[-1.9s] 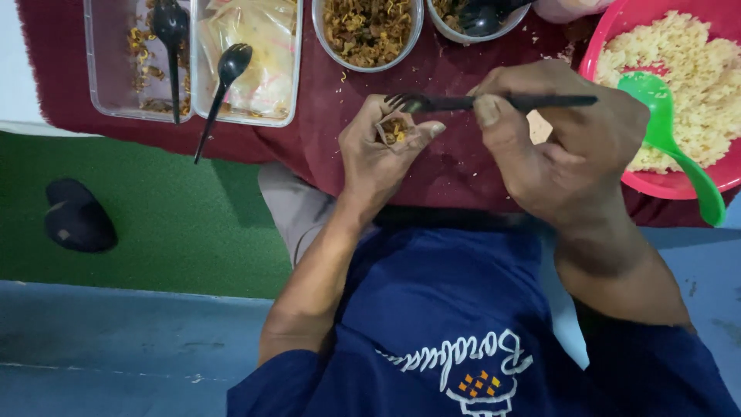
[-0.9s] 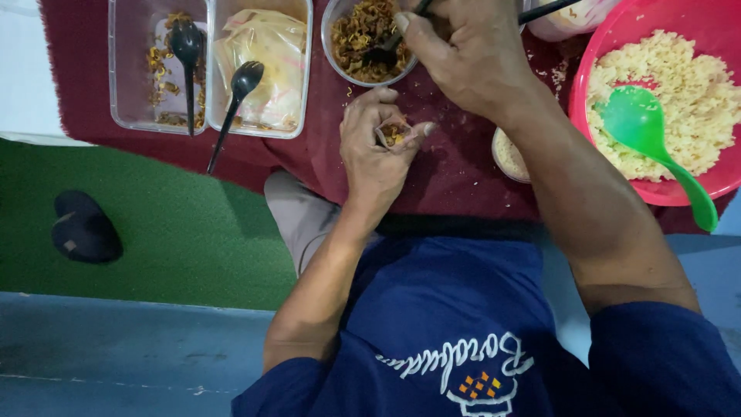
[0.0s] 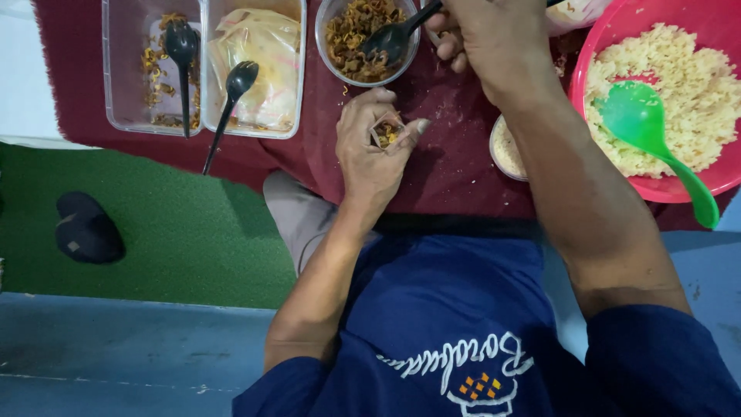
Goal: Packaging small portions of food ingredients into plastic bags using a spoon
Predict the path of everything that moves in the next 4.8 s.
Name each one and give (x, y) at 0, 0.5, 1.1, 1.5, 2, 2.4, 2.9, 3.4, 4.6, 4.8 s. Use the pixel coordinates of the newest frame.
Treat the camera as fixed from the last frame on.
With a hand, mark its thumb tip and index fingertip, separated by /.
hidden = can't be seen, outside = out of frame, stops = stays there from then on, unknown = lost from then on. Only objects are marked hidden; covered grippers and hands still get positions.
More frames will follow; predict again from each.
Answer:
black plastic spork: (428, 13) (410, 21) (406, 27) (424, 13) (435, 15) (458, 46) (456, 74) (455, 85) (458, 120) (450, 127)
left hand: (421, 119)/(395, 123) (414, 114)/(392, 123) (408, 113)/(387, 122) (414, 117)/(394, 121) (421, 124)/(396, 125) (416, 128)/(395, 125) (419, 124)/(391, 132) (417, 125)/(394, 131) (409, 136)/(398, 124) (410, 134)/(398, 130)
right hand: outside/(437, 13) outside/(427, 26) (408, 0)/(407, 14) outside/(436, 16) outside/(459, 5) (476, 11)/(482, 49) (473, 46)/(472, 79) (471, 68)/(466, 90) (457, 115)/(459, 122) (448, 122)/(451, 125)

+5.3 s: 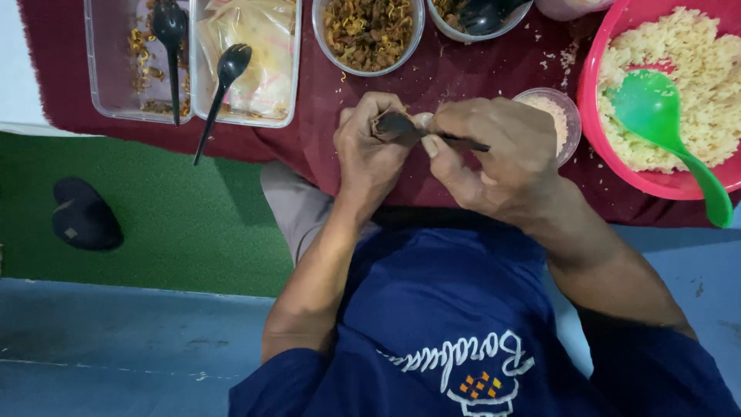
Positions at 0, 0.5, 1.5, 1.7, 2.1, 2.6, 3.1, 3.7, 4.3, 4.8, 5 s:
black plastic spork: (434, 133) (444, 139) (450, 143) (457, 142) (460, 139) (455, 130) (480, 139) (493, 125) (483, 55) outside outside
left hand: (425, 118)/(403, 121) (425, 118)/(401, 122) (428, 119)/(401, 121) (428, 121)/(401, 119) (420, 126)/(402, 118) (425, 130)/(416, 117) (426, 127)/(409, 110) (433, 127)/(418, 115) (434, 126)/(404, 121) stops
right hand: (429, 135)/(434, 123) (441, 136)/(444, 131) (450, 137)/(451, 135) (453, 138)/(452, 133) (458, 135)/(460, 131) (454, 126)/(459, 126) (481, 134)/(481, 125) (491, 121)/(489, 114) (488, 50)/(479, 56) outside/(413, 9) outside/(400, 2)

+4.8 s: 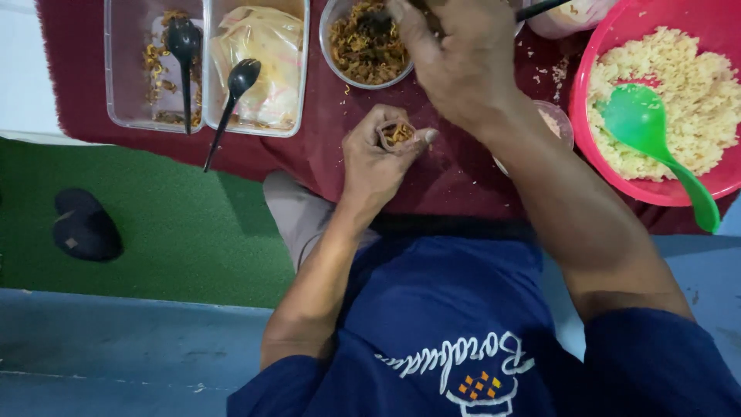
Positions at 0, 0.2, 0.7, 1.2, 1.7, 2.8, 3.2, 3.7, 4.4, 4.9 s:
black plastic spork: (391, 12) (405, 13) (409, 11) (411, 10) (406, 15) (412, 21) (425, 10) (431, 10) (455, 19) (462, 57)
small clear zip bag: (396, 134) (396, 135) (384, 129) (385, 128) (385, 127) (386, 129) (388, 130) (388, 130) (385, 127) (383, 126)
left hand: (432, 132)/(406, 132) (432, 130)/(409, 131) (416, 118)/(396, 122) (414, 115)/(395, 122) (415, 115)/(396, 120) (417, 116)/(397, 122) (418, 116)/(397, 122) (420, 118)/(400, 121) (420, 117)/(397, 123) (415, 120)/(397, 110)
right hand: (396, 2)/(417, 26) (396, 12)/(405, 20) (396, 10)/(412, 26) (403, 8)/(412, 27) (402, 4)/(410, 22) outside/(410, 8) outside/(430, 10) outside/(442, 1) outside/(471, 12) (482, 35)/(471, 65)

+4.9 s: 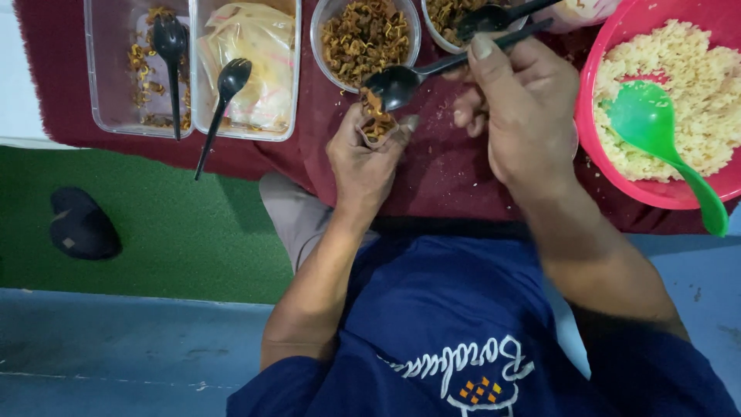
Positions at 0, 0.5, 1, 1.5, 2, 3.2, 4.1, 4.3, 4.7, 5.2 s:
black plastic spork: (457, 59) (455, 106) (450, 154) (461, 155) (471, 157) (489, 144) (431, 24) stops
small clear zip bag: (376, 129) (374, 127) (374, 133) (379, 135) (384, 135) (390, 135) (389, 137) stops
left hand: (410, 122)/(392, 112) (412, 120)/(390, 118) (417, 124)/(392, 124) (420, 130)/(395, 126) (417, 133)/(400, 123) (426, 135)/(408, 120) (430, 135)/(404, 129) (429, 135)/(404, 128) (407, 145)/(406, 125) (417, 146)/(412, 130)
right hand: (479, 37)/(467, 66) (465, 103)/(452, 108) (449, 157)/(453, 146) (462, 157)/(461, 147) (471, 158)/(472, 147) (488, 146)/(486, 145) (457, 26)/(463, 16) (458, 50)/(467, 40) (405, 147)/(408, 127) (411, 148)/(409, 140)

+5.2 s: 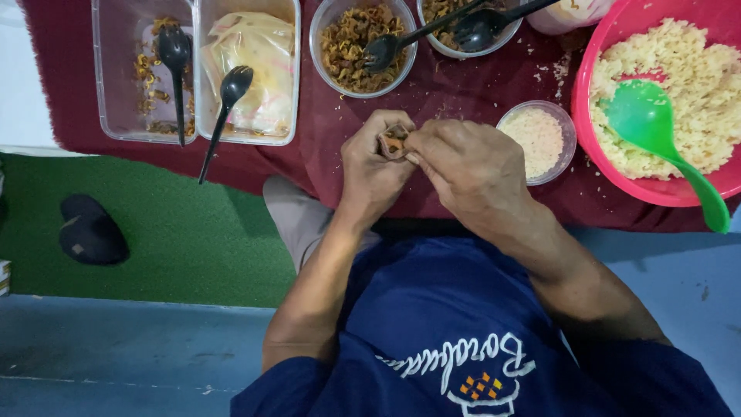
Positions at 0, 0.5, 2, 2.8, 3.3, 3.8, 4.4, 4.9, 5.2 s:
small clear zip bag: (394, 142) (395, 141) (436, 128) (441, 135) (437, 137) (439, 137) (433, 146) (452, 158) (449, 154)
left hand: (418, 148)/(412, 132) (429, 146)/(411, 128) (428, 142)/(419, 110) (422, 130)/(424, 128) (419, 127)/(422, 131) (423, 130)/(425, 137) (454, 177)/(431, 108) (447, 155)/(446, 133) (432, 137)/(442, 133)
right hand: (411, 150)/(408, 142) (412, 150)/(412, 139) (467, 128)/(458, 120) (463, 134)/(461, 129) (453, 145)/(456, 129) (454, 138)/(457, 122) (458, 146)/(464, 135) (482, 141)/(489, 124) (473, 162)/(480, 146)

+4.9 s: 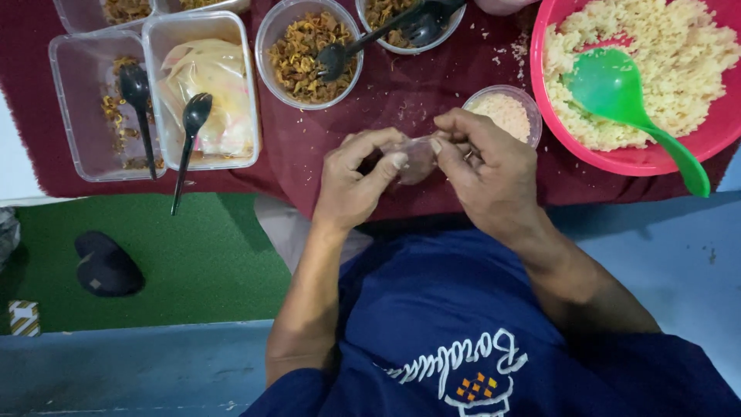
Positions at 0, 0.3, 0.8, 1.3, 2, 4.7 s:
small clear zip bag: (412, 159) (409, 155) (403, 131) (410, 136) (418, 143) (421, 153)
left hand: (407, 156)/(403, 134) (389, 140)/(399, 135) (369, 127)/(363, 101) (378, 128)/(380, 115) (288, 162)/(304, 165) (393, 126)/(398, 117)
right hand: (440, 138)/(442, 120) (430, 161)/(433, 145) (397, 177)/(401, 151) (406, 178)/(399, 161) (377, 192)/(381, 184) unknown

